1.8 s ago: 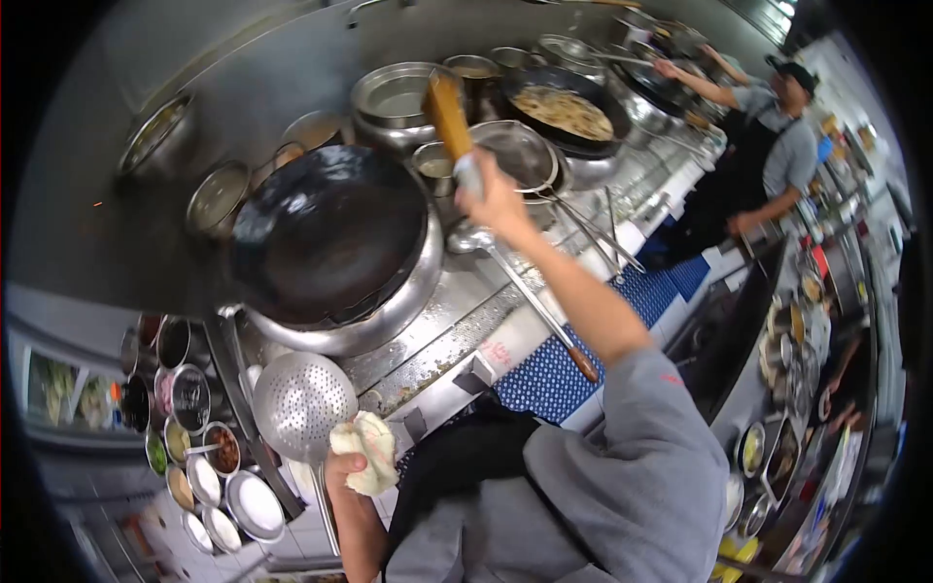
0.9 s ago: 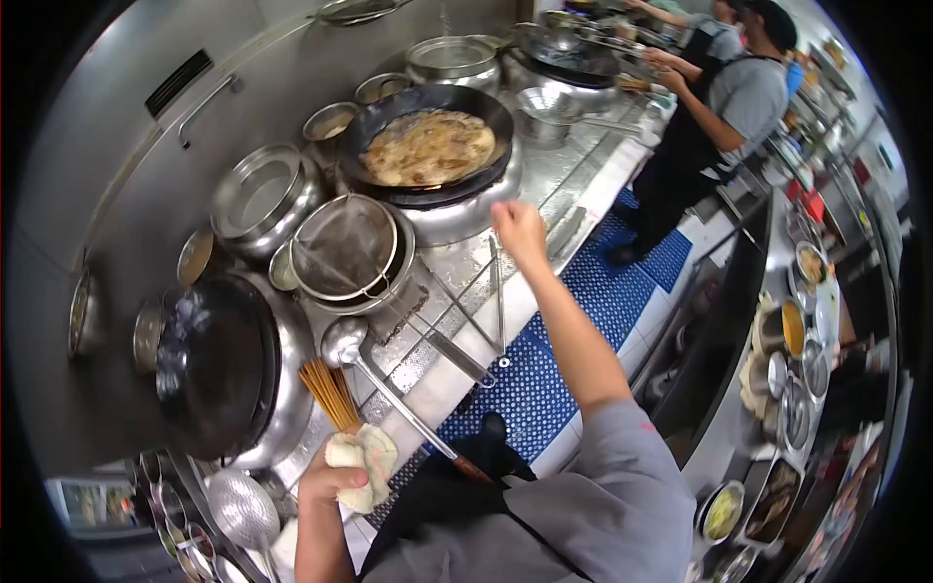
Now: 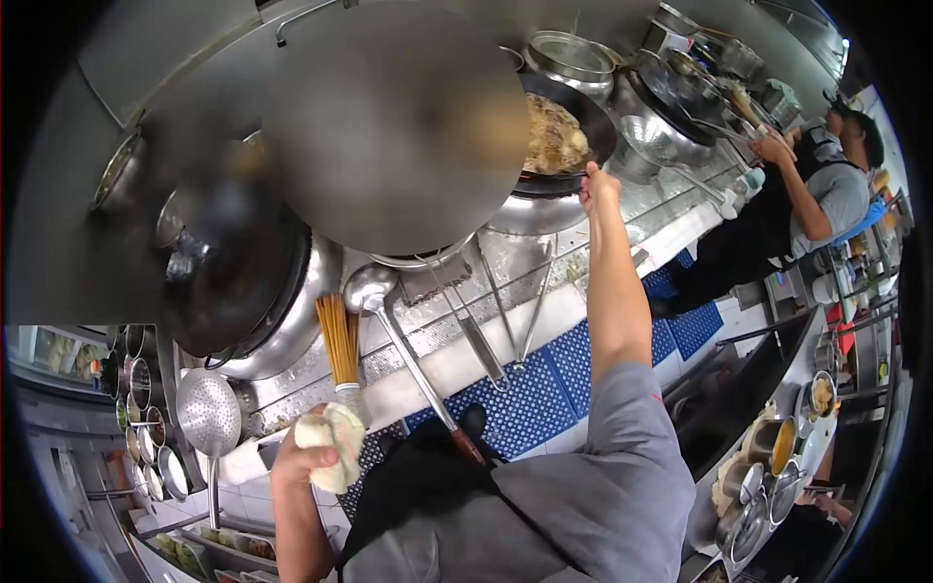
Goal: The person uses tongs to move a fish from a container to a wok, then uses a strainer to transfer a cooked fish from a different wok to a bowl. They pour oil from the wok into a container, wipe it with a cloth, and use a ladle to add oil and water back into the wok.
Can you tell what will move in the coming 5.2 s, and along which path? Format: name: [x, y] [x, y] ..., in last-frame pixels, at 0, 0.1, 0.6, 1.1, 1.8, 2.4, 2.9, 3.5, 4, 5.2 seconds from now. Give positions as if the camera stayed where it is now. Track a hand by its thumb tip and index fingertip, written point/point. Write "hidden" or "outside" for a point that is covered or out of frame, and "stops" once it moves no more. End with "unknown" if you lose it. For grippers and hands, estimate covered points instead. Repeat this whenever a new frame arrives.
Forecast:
pale yellow cloth: [331, 446] [328, 456] [289, 457] [240, 458] [306, 414] [297, 375] [269, 430] [205, 448] [194, 474] [247, 408]
long steel ladle with wooden grip: [410, 360] [410, 360] [410, 360] [418, 356] [334, 343] [330, 370] [363, 361] [114, 193] [106, 182] [244, 297]
left hand: [329, 457]/[336, 411] [327, 466]/[334, 420] [263, 466]/[277, 436] [204, 455]/[229, 446] [272, 416]/[291, 403] [269, 379]/[280, 372] [246, 440]/[255, 423] [176, 457]/[181, 440] [169, 474]/[172, 460] [226, 440]/[214, 418]
right hand: [587, 161]/[587, 172] [588, 159]/[586, 171] [480, 353]/[477, 348] [439, 436]/[444, 406] [343, 456]/[344, 431] [344, 485]/[353, 472] [360, 447]/[363, 442] [99, 289]/[102, 277] [81, 219]/[82, 220] [225, 337]/[229, 343]

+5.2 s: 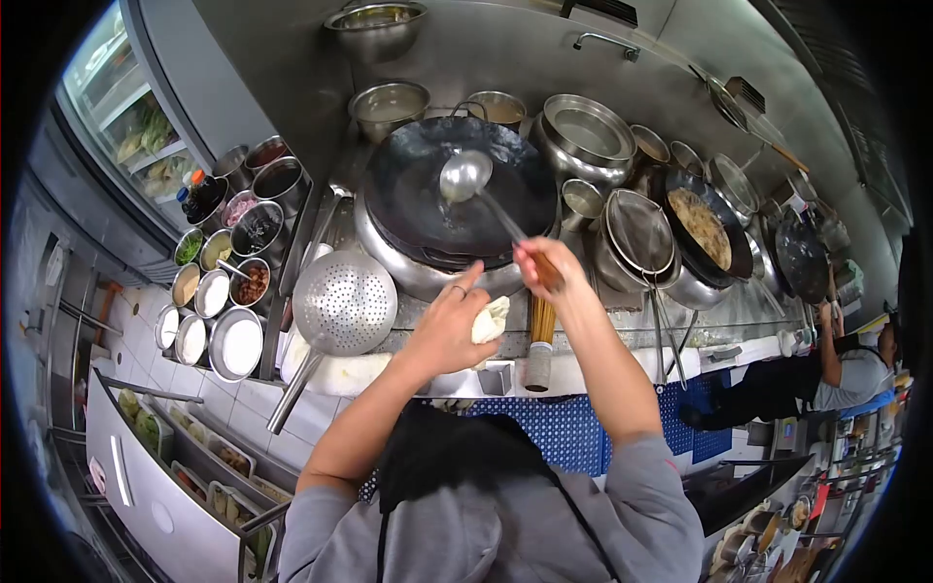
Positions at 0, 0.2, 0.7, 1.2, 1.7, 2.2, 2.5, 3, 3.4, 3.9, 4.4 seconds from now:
pale yellow cloth: [490, 319] [433, 350] [449, 416] [458, 389] stops
long steel ladle with wooden grip: [506, 222] [534, 206] [547, 259] [552, 280] [520, 283] [536, 323] [548, 333] [575, 278] [539, 283] [447, 24] [370, 9]
left hand: [492, 337]/[484, 309] [453, 358]/[440, 339] [477, 413]/[472, 403] [463, 402]/[457, 371] [459, 410]/[470, 364] [454, 445]/[460, 438] [395, 418]/[394, 417] [397, 429]/[396, 430] [366, 449]/[361, 450] [337, 442]/[334, 443] [335, 471]/[340, 474]
right hand: [522, 244]/[523, 252] [532, 256]/[530, 249] [560, 335]/[565, 305] [546, 353]/[552, 321] [497, 351]/[507, 332] [510, 394]/[514, 384] [524, 397]/[524, 394] [562, 355]/[557, 344] [524, 348]/[527, 354] [467, 76]/[469, 71] [381, 21]/[383, 23]

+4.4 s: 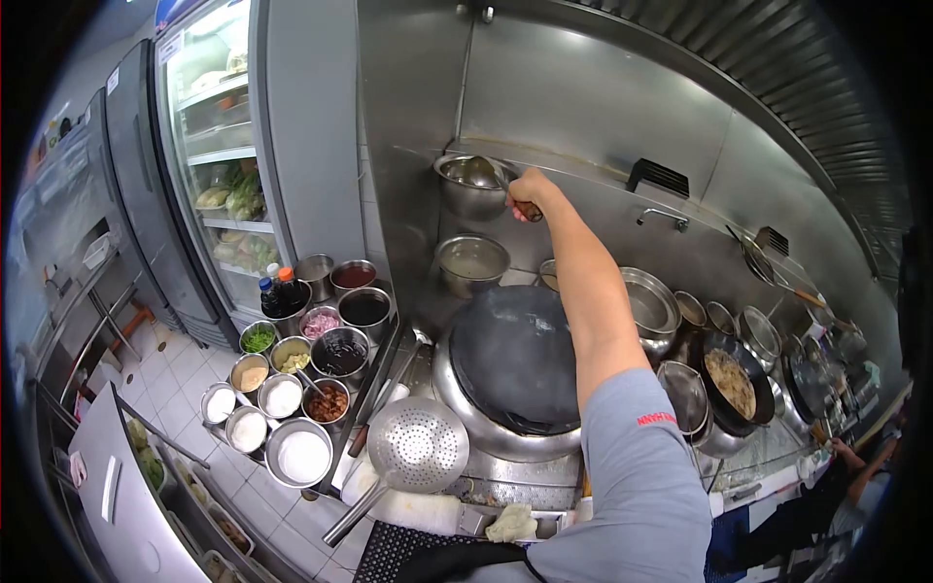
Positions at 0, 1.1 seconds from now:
long steel ladle with wooden grip: [501, 182] [593, 420]
left hand: outside [403, 563]/[403, 562]
right hand: [509, 197]/[512, 200] [588, 478]/[598, 455]

